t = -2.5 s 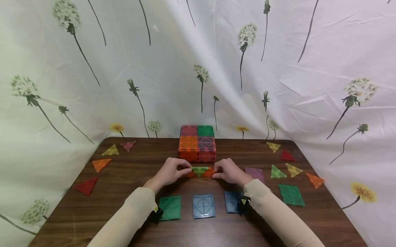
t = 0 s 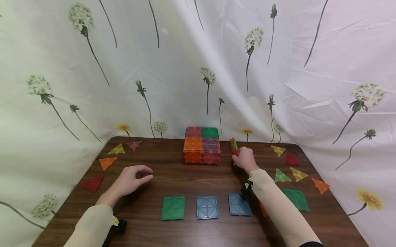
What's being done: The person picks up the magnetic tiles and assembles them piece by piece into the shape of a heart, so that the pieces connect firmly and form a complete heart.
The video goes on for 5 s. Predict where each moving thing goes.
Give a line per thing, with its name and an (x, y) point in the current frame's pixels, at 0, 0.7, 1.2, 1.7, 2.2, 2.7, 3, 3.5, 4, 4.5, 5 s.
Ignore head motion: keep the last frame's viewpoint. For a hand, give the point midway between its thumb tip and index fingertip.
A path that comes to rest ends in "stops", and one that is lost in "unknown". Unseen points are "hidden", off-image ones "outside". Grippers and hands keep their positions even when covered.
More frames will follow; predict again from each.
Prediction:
red triangle tile: (94, 183) (98, 181) (100, 180) (107, 177) (134, 175) (162, 171) (173, 170) (183, 170) (187, 172) stops
light green triangle tile: (282, 176) (282, 176) (282, 176) (280, 175) (279, 173) (277, 172) (278, 172) (279, 169) (276, 168) (247, 162) (216, 165)
left hand: (145, 174) (95, 172) (93, 177) (103, 173) (128, 173) (156, 169) (167, 169) (177, 169) (181, 169) stops
right hand: (227, 158) (224, 158) (225, 161) (240, 159) (264, 169) (265, 173) (266, 173) (265, 171) (264, 165) (235, 160) (208, 167)

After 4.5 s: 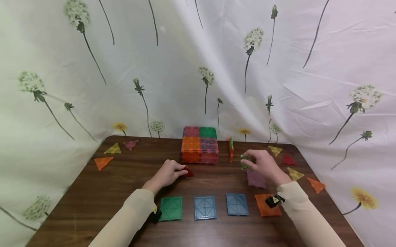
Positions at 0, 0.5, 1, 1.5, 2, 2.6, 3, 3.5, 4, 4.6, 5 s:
light green triangle tile: (245, 162) (214, 165) (198, 172) stops
right hand: (233, 160) (206, 167) (192, 172) (190, 173) (191, 173) (208, 167) (238, 161) (274, 167) (283, 174) stops

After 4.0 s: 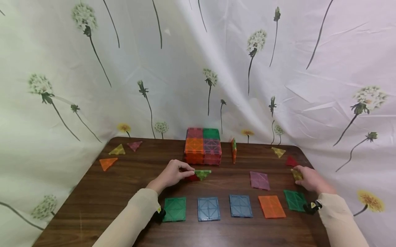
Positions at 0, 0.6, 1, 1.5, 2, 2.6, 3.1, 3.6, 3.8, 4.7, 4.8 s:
red triangle tile: (194, 178) (193, 177) (194, 177) (194, 178) (194, 178) (194, 178) (194, 178) (194, 178) (194, 178) (209, 159) (215, 154)
light green triangle tile: (202, 174) (202, 174) (202, 174) (202, 174) (202, 174) (202, 174) (203, 175) (202, 174) (203, 174) (220, 160) (227, 155)
yellow triangle tile: (297, 175) (297, 174) (293, 177) (277, 166) (247, 164) (222, 175) (211, 177) (210, 178) (210, 178) (229, 167) (235, 164)
left hand: (187, 173) (186, 173) (187, 173) (187, 173) (187, 173) (187, 173) (186, 173) (187, 173) (186, 173) (173, 172) (170, 172)
right hand: (287, 175) (286, 174) (285, 173) (274, 165) (243, 164) (217, 172) (207, 175) (203, 175) (202, 175) (221, 163) (227, 158)

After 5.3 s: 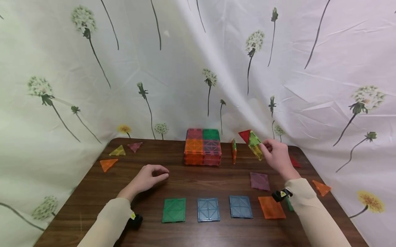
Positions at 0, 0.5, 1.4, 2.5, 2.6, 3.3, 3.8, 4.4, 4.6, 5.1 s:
red triangle tile: (245, 136) (246, 143) (246, 144) hidden hidden hidden hidden hidden hidden hidden
light green triangle tile: (253, 140) (252, 146) (247, 145) (248, 148) stops
yellow triangle tile: (257, 151) (254, 157) (247, 159) stops
orange triangle tile: (108, 164) (108, 164) (108, 164) (108, 164) (108, 164) (109, 163) (111, 166) (109, 168) (111, 169) (128, 166)
orange triangle tile: (321, 187) (321, 187) (321, 187) (321, 187) (321, 187) (317, 185) (314, 184) (318, 184) (316, 184) (304, 177)
left hand: (161, 174) (159, 176) (159, 176) (149, 170) (142, 167) (101, 162) (102, 169) (102, 167) (104, 167) (121, 163)
right hand: (253, 145) (249, 149) (240, 153) (248, 153) (255, 154) (295, 176) (303, 184) (308, 185) (306, 184) (292, 178)

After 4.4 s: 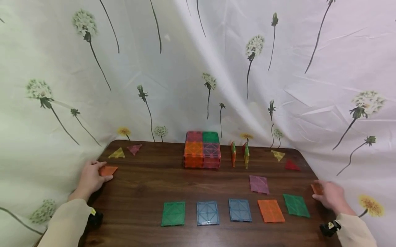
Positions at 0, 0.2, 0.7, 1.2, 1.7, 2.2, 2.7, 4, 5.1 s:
orange triangle tile: (108, 171) (110, 172) (127, 169) (154, 169) (178, 167) (190, 170) (197, 175) (198, 179) (198, 178)
orange triangle tile: (317, 189) (315, 188) (303, 182) (270, 171) (231, 175) (210, 180) stops
left hand: (101, 170) (103, 170) (120, 166) (148, 167) (173, 167) (186, 170) (191, 175) (180, 167) (109, 152)
right hand: (306, 189) (305, 187) (291, 181) (258, 171) (222, 175) (205, 179) (200, 180) stops

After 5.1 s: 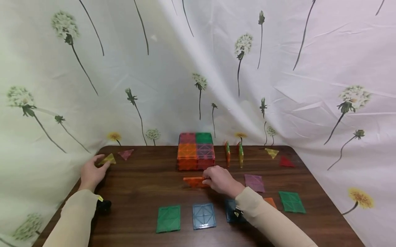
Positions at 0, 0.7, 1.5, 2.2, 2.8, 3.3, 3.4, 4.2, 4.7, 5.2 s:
orange triangle tile: (192, 181) (192, 181) (192, 181) (192, 181) (192, 181) (192, 182) (192, 182) (193, 182) (198, 179) (224, 152)
orange triangle tile: (202, 184) (201, 184) (201, 184) (202, 184) (201, 183) (201, 184) (201, 184) (202, 185) (209, 183) (232, 162)
yellow triangle tile: (109, 159) (109, 159) (112, 159) (156, 174) (179, 183) (185, 185) (185, 186) (184, 187) (187, 183) (213, 149)
left hand: (100, 159) (101, 159) (103, 161) (146, 174) (168, 183) (174, 183) (174, 182) (176, 181) (170, 177) (160, 182)
right hand: (195, 182) (196, 182) (196, 182) (195, 183) (195, 183) (195, 183) (195, 183) (192, 181) (199, 180) (226, 156)

